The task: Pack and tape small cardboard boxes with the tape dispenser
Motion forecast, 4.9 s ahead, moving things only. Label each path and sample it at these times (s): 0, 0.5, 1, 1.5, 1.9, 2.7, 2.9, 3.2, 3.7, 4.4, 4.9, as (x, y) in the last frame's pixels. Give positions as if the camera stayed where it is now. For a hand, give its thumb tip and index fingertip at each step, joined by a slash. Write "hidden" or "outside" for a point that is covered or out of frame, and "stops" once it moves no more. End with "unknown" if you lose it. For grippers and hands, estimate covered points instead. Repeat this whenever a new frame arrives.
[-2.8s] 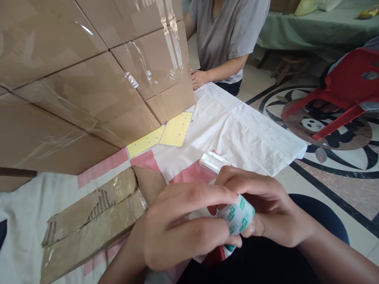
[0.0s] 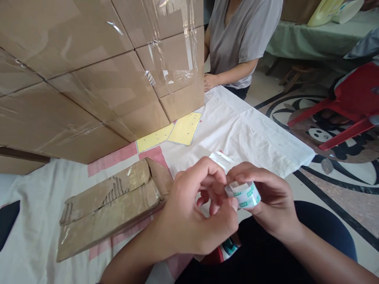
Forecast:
small clear tape roll with green print: (244, 194) (262, 201) (241, 176) (236, 180) (234, 181) (231, 183) (226, 181) (225, 181) (230, 184) (231, 193) (245, 145)
left hand: (235, 203)/(227, 191) (238, 206)/(227, 197) (233, 185)/(218, 185) (231, 188)/(218, 186) (224, 185)/(214, 186) (217, 195)/(220, 195) (214, 194)/(215, 199) (213, 191)/(213, 202) (213, 194)/(215, 203) (227, 193)/(204, 205) (223, 162)/(217, 179)
right hand: (244, 208)/(239, 182) (256, 214)/(247, 186) (249, 182)/(228, 178) (241, 183)/(230, 197) (245, 183)/(223, 199) (241, 180)/(228, 198) (234, 180)/(222, 193) (233, 181)/(222, 200) (237, 182)/(226, 201) (232, 200)/(218, 192) (246, 146)/(241, 156)

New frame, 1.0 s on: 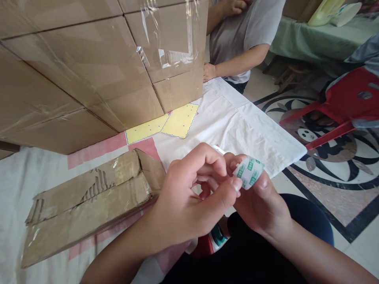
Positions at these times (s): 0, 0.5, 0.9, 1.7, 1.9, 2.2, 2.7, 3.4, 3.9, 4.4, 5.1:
small clear tape roll with green print: (249, 171) (242, 175) (240, 177) (235, 179) (229, 177) (228, 177) (234, 180) (237, 190) (250, 137) (225, 104) (219, 94)
left hand: (239, 181)/(221, 181) (236, 184)/(221, 182) (230, 181)/(218, 182) (219, 191)/(222, 192) (214, 190)/(215, 196) (214, 187)/(214, 200) (213, 190)/(216, 201) (232, 190)/(203, 204) (225, 155)/(216, 174) (225, 174)/(216, 181) (226, 179)/(216, 182)
right hand: (259, 178)/(232, 173) (249, 179)/(232, 194) (255, 179)/(225, 196) (246, 175)/(230, 195) (239, 175)/(223, 189) (237, 177)/(224, 197) (242, 178)/(228, 199) (239, 198)/(221, 189) (252, 138)/(244, 150) (225, 102)/(225, 117) (215, 93)/(217, 99)

